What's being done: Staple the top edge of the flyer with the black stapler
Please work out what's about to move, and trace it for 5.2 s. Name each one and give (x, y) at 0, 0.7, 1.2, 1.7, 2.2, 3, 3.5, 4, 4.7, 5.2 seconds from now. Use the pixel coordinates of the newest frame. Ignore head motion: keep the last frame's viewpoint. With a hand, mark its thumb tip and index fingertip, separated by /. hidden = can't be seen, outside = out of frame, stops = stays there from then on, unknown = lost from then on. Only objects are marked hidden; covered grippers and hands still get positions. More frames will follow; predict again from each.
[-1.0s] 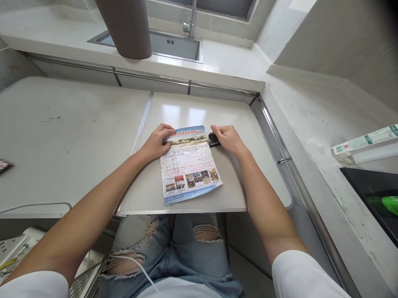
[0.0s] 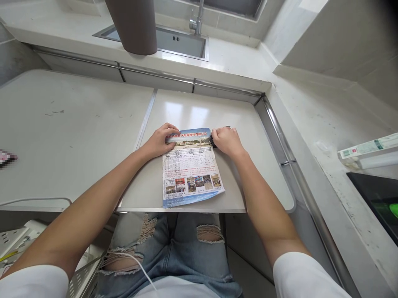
colorful printed flyer: (191, 166) (191, 167) (190, 167) (191, 167) (192, 167) (190, 168) (191, 168) (197, 168) (228, 161) (227, 162)
black stapler: (214, 140) (213, 140) (212, 141) (211, 141) (222, 138) (224, 138) (213, 126) (196, 143) (232, 144) (233, 145)
left hand: (174, 144)/(181, 136) (175, 143)/(182, 136) (176, 144)/(182, 136) (175, 143)/(182, 136) (175, 143)/(182, 136) (176, 142)/(182, 138) (169, 137)/(179, 133) (161, 133)/(171, 130) (157, 131)/(164, 131) (158, 131)/(164, 131)
right hand: (214, 130)/(214, 141) (215, 130)/(214, 140) (212, 130)/(213, 140) (212, 131)/(213, 141) (209, 133)/(212, 139) (223, 141)/(224, 139) (208, 128)/(212, 129) (196, 148)/(197, 146) (226, 143)/(229, 145) (244, 126)/(244, 134)

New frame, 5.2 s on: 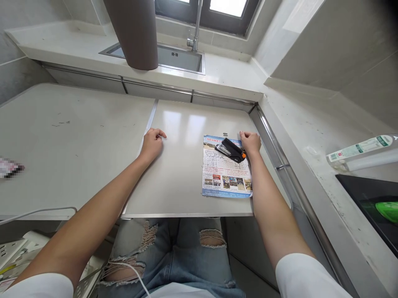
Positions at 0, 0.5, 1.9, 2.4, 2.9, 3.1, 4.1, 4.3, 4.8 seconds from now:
colorful printed flyer: (226, 167) (226, 167) (226, 167) (204, 165) (176, 167) (162, 168) stops
black stapler: (231, 151) (231, 151) (231, 151) (210, 149) (181, 148) (166, 147) stops
left hand: (160, 139)/(166, 139) (160, 139)/(166, 139) (160, 140)/(166, 139) (145, 132)/(141, 131) (135, 126)/(127, 128) (136, 126)/(128, 129) (138, 129)/(132, 129) stops
right hand: (241, 133)/(241, 140) (240, 134)/(240, 140) (225, 138)/(219, 133) (208, 136)/(202, 131) unknown

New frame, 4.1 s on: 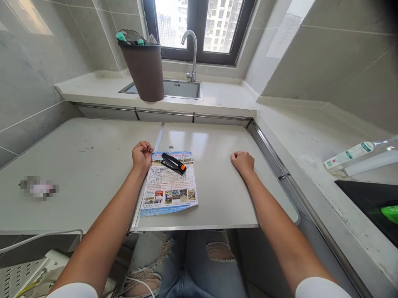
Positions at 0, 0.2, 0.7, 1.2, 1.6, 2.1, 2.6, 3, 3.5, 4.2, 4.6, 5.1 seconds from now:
colorful printed flyer: (170, 183) (170, 183) (170, 183) (176, 184) (207, 181) (206, 185) stops
black stapler: (173, 163) (173, 163) (173, 163) (178, 163) (207, 162) (204, 162) (205, 162) (206, 163) (205, 163) (205, 164) (205, 163) (205, 157)
left hand: (149, 150)/(145, 150) (149, 150)/(145, 150) (150, 150)/(146, 150) (161, 151)/(159, 153) (185, 167)/(188, 165) (186, 171)/(186, 168) (185, 172)/(188, 165) (191, 169)/(192, 164) (191, 169)/(193, 165) (192, 169)/(192, 165) (192, 167)/(191, 165) (186, 153)/(186, 153)
right hand: (236, 155)/(234, 159) (235, 155)/(234, 160) (212, 153)/(212, 159) (180, 167)/(178, 164) (207, 167)/(205, 163) (205, 165)/(204, 157) (205, 166)/(204, 158) (205, 165)/(204, 158) (217, 157)/(218, 164) (218, 160)/(227, 168) (204, 167)/(205, 160) (208, 161)/(201, 156)

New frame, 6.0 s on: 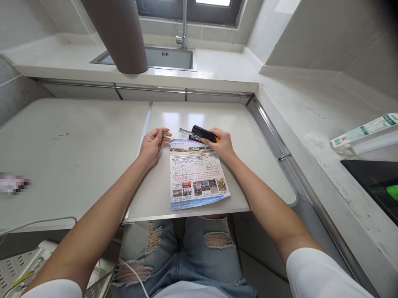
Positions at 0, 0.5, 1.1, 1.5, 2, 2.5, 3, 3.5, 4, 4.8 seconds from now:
black stapler: (203, 135) (197, 145) (194, 144) (199, 146) stops
small strip of staples: (161, 130) (161, 130) (161, 130) (211, 127) (226, 130) stops
left hand: (164, 128)/(168, 131) (173, 137)/(176, 134) (185, 159)/(184, 150) (167, 133)/(166, 134) (167, 139)/(167, 133) (160, 137)/(166, 137) (165, 137)/(164, 139) (177, 144)/(176, 140) (183, 150)/(181, 147) (182, 152)/(182, 148)
right hand: (201, 138)/(202, 134) (194, 149)/(195, 143) (188, 155)/(182, 157) (212, 132)/(207, 133) (226, 132)/(223, 131) (209, 132)/(204, 131) (199, 148)/(195, 138) (195, 152)/(195, 145) stops

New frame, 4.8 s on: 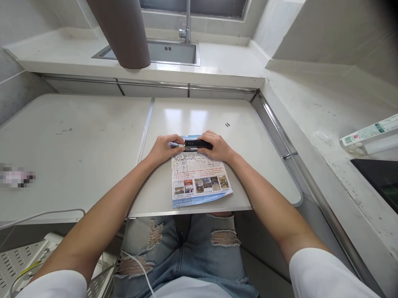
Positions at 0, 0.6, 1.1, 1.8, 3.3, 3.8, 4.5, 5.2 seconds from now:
colorful printed flyer: (199, 171) (199, 171) (199, 171) (199, 170) (191, 168) (191, 168) (192, 170) (200, 167)
black stapler: (198, 145) (200, 143) (200, 149) (220, 126) (215, 133) (216, 135) (227, 124) (201, 148)
left hand: (184, 149)/(184, 145) (184, 147)/(184, 145) (187, 156)/(185, 143) (180, 145)/(182, 140) (172, 141)/(177, 136) (173, 141)/(178, 136) (174, 142)/(178, 137) (162, 130)/(167, 132)
right hand: (197, 150)/(196, 143) (200, 148)/(200, 141) (199, 152)/(196, 145) (216, 129)/(219, 124) (215, 134)/(207, 129) (215, 137)/(206, 135) (225, 127)/(227, 122) (203, 154)/(201, 149)

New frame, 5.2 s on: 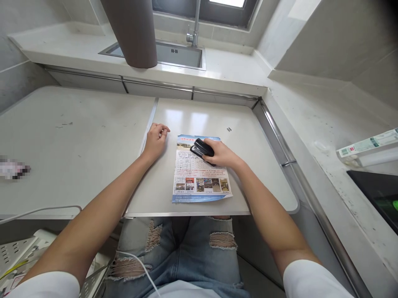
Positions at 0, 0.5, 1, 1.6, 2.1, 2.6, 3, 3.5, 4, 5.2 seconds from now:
colorful printed flyer: (201, 169) (224, 166) (227, 165) (227, 165) (226, 164) (199, 170) (163, 173) (162, 173) (162, 173) (192, 169)
black stapler: (203, 150) (226, 150) (231, 150) (231, 150) (230, 150) (203, 152) (168, 152) (166, 151) (166, 151) (194, 149)
left hand: (165, 130)/(170, 133) (164, 130)/(169, 133) (164, 130)/(169, 134) (164, 131)/(169, 133) (164, 130)/(169, 133) (155, 129)/(148, 136) (132, 116)/(130, 133) (126, 115)/(127, 131) (128, 115)/(127, 131) (174, 139)/(174, 144)
right hand: (205, 156)/(203, 151) (226, 156)/(222, 151) unknown

